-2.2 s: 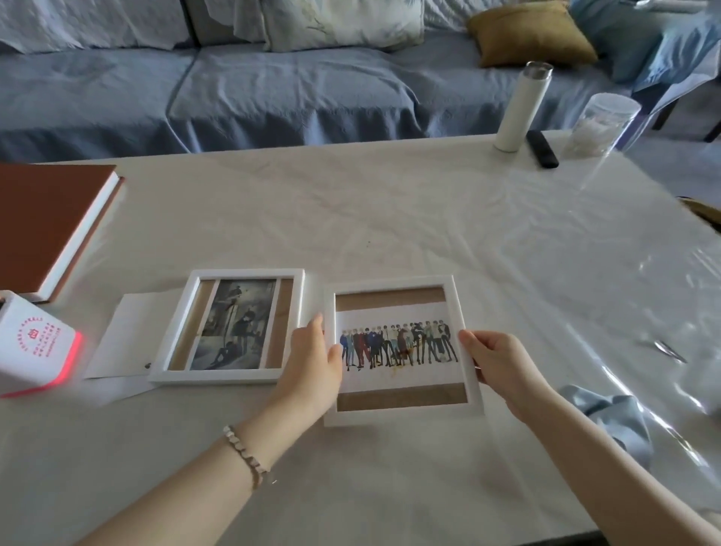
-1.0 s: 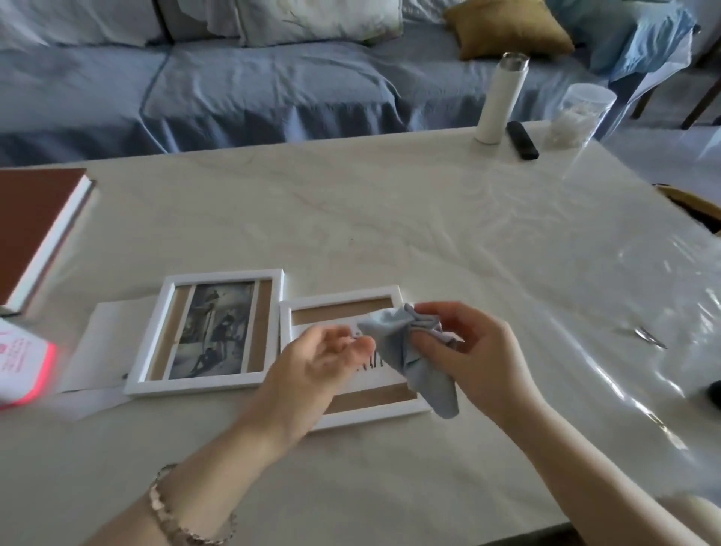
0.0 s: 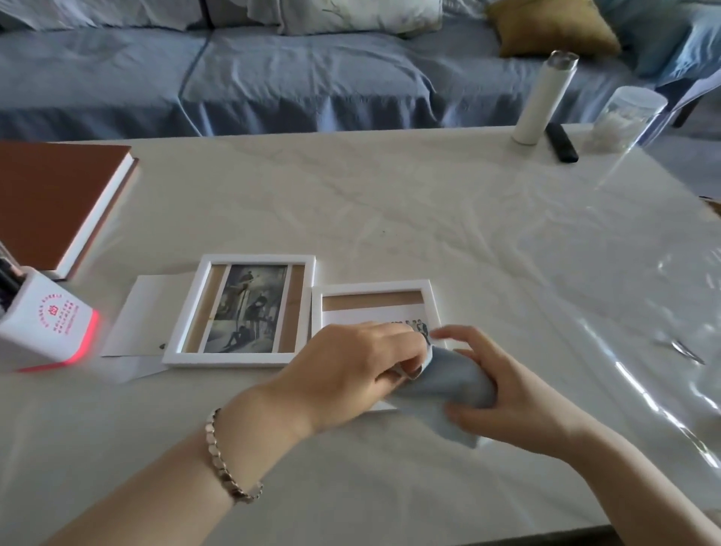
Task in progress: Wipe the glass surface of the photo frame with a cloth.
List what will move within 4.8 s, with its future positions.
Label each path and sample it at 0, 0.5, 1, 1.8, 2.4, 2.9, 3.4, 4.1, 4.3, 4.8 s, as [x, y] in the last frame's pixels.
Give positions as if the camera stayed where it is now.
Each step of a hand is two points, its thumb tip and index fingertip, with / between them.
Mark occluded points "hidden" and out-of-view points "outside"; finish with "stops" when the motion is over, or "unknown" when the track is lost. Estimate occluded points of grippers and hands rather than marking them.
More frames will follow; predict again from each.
white frame with colorful group photo: [377, 319] [377, 319] [377, 319] [364, 339] [366, 337] [367, 333] [364, 335] [370, 337] stops
light blue cleaning cloth: [444, 385] [440, 396] [480, 392] [429, 335] [406, 330] [404, 325] [399, 322] [388, 301] [347, 339] [390, 308]
left hand: [402, 370]/[410, 367] [398, 355]/[380, 352] [411, 409]/[424, 404] [385, 381]/[328, 329] [385, 376]/[330, 339] [382, 375]/[341, 312] [351, 381]/[353, 312] stops
right hand: [449, 411]/[422, 340] [455, 357]/[476, 389] [494, 353]/[467, 364] [405, 363]/[404, 345] [410, 342]/[396, 338] [415, 326]/[403, 314] [406, 322]/[400, 320] [398, 300]/[390, 299] [362, 342]/[351, 342] [406, 310]/[391, 302]

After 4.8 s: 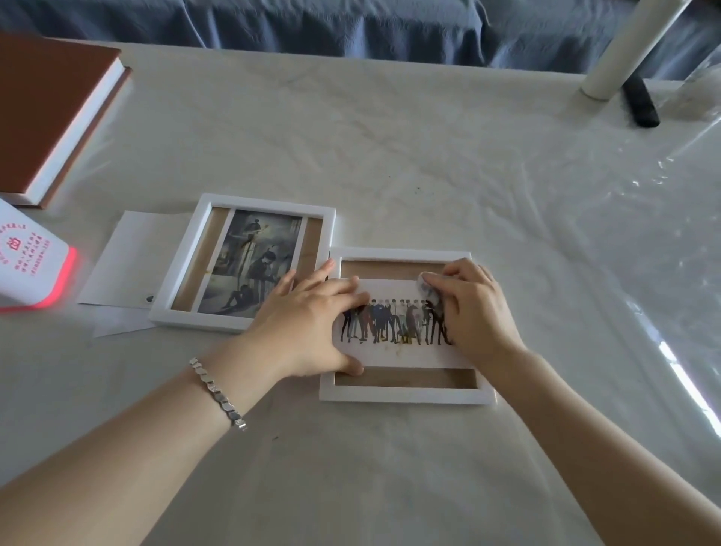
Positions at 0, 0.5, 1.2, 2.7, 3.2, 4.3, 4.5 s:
light blue cleaning cloth: [427, 285] [400, 334] [438, 320] [450, 332] [478, 351] [422, 265] [360, 278]
left hand: [371, 366]/[377, 284] [372, 365]/[377, 284] [372, 369]/[376, 285] [362, 370]/[376, 287] [471, 352]/[460, 291] [367, 348]/[365, 293] [370, 356]/[366, 293]
right hand: [441, 287]/[422, 275] [419, 337]/[397, 333] [458, 321]/[434, 314] [468, 333]/[447, 323] [472, 370]/[470, 351] [419, 274]/[415, 257] [372, 307]/[356, 281]

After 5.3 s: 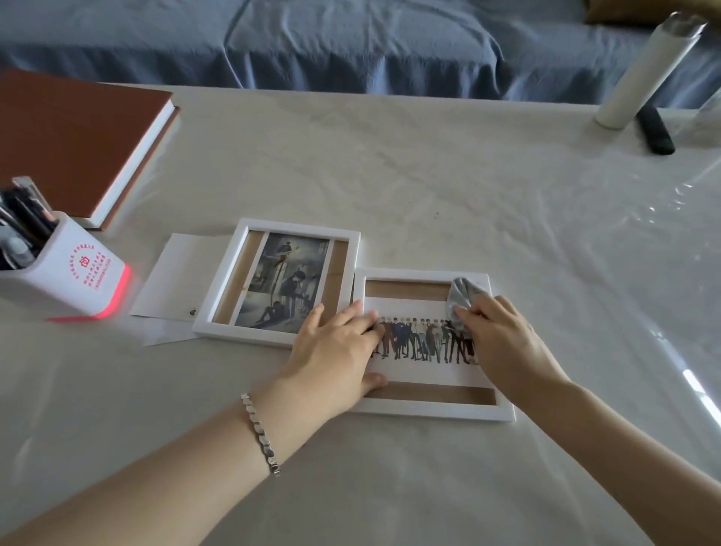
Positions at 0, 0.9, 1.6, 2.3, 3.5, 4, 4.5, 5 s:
white frame with colorful group photo: [426, 341] [425, 337] [423, 337] [448, 330] [510, 300] stops
white frame with dark gray photo: [283, 283] [283, 283] [283, 283] [283, 283] [299, 278] [357, 345] stops
light blue cleaning cloth: [462, 296] [404, 332] [479, 355] [541, 331] [369, 288] [431, 344] [381, 302] [379, 280]
left hand: [394, 369]/[388, 313] [392, 368]/[389, 310] [377, 364]/[389, 306] [399, 375]/[409, 380] [237, 293]/[218, 263] [300, 372]/[292, 324] [351, 368]/[305, 297] [355, 370]/[317, 297]
right hand: [479, 334]/[462, 320] [411, 355]/[395, 354] [507, 379]/[477, 375] [536, 345]/[518, 329] [372, 299]/[356, 292] [435, 364]/[420, 357] [397, 317]/[374, 301] [381, 314]/[372, 300]

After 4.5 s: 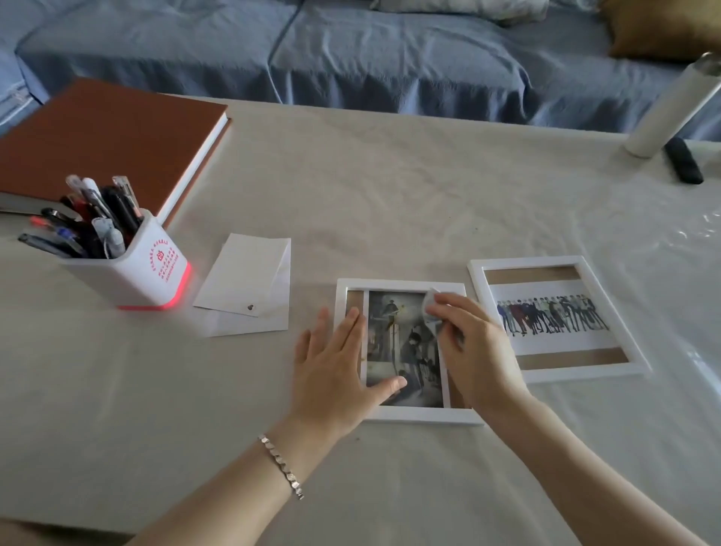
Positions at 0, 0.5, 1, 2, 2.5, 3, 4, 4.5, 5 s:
light blue cleaning cloth: [433, 308] [427, 289] [428, 290] [442, 362] [405, 358] [400, 327] [368, 307] [359, 329] [400, 357]
left hand: [403, 369]/[359, 300] [409, 371]/[369, 301] [407, 374]/[366, 303] [408, 370]/[367, 301] [408, 369]/[367, 302] [406, 368]/[367, 302] [373, 390]/[354, 306] stops
right hand: [448, 324]/[426, 308] [428, 321]/[418, 307] [417, 316]/[413, 309] [444, 364]/[435, 357] [406, 358]/[401, 349] [400, 326]/[391, 323] [368, 298]/[366, 292] [364, 332]/[355, 328] [422, 354]/[394, 347]

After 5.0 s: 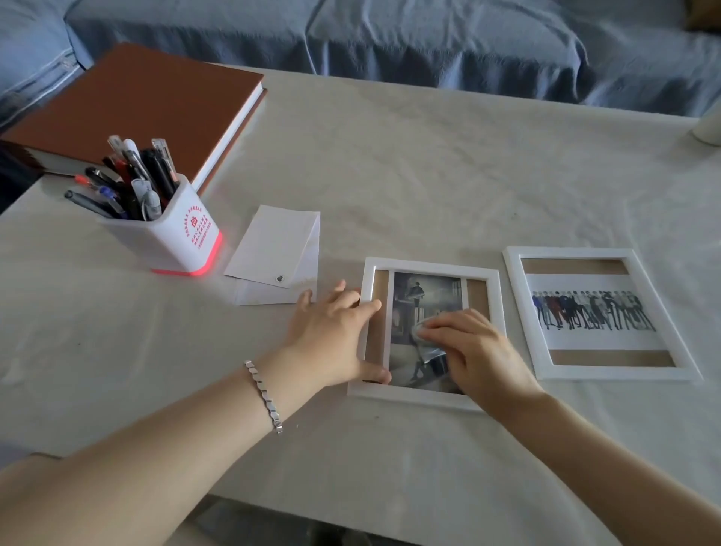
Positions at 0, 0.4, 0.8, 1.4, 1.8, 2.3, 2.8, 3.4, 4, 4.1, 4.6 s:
white frame with dark gray photo: [428, 332] [431, 330] [431, 330] [433, 332] [433, 332] [436, 332] [449, 336] [449, 336] [449, 336] [439, 338] [434, 332]
light blue cleaning cloth: [426, 341] [388, 346] [416, 359] [478, 349] [411, 361] [494, 359] [486, 381] [542, 408] [560, 290] [506, 273] [427, 293]
left hand: [396, 373]/[381, 291] [395, 374]/[382, 292] [398, 374]/[383, 292] [397, 374]/[383, 292] [399, 372]/[383, 293] [395, 370]/[385, 289] [449, 368]/[446, 370] [478, 386]/[500, 343] [397, 329]/[399, 293] [390, 340]/[401, 303] [391, 359]/[401, 320]
right hand: [448, 340]/[420, 331] [414, 351]/[385, 341] [437, 358]/[407, 352] [491, 345]/[463, 348] [407, 374]/[392, 377] [496, 365]/[487, 353] [475, 391]/[485, 386] [513, 369]/[510, 367] [522, 298]/[543, 329] [485, 296]/[484, 315] [406, 314]/[399, 293]

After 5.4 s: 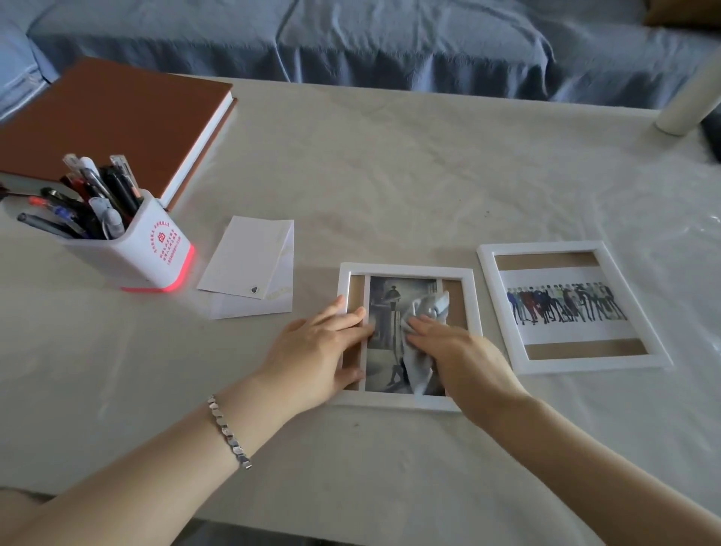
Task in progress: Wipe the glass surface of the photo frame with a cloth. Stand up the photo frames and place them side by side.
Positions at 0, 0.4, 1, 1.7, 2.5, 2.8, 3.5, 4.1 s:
white frame with dark gray photo: [406, 334] [407, 334] [414, 336] [414, 336] [427, 314] [422, 319] [424, 256] [392, 188]
light blue cleaning cloth: [422, 335] [383, 315] [597, 360] outside stops
left hand: [368, 361]/[381, 314] [368, 364]/[366, 302] [372, 336]/[372, 295] [343, 306]/[338, 304] [390, 289]/[389, 287] [400, 314]/[402, 283] [402, 146]/[376, 181] [351, 97]/[341, 143]
right hand: [420, 342]/[397, 307] [375, 338]/[356, 316] [611, 349]/[579, 348] [473, 322]/[481, 301] [526, 321]/[509, 307] [519, 323]/[504, 313] [495, 243]/[498, 220] [457, 176]/[453, 168]

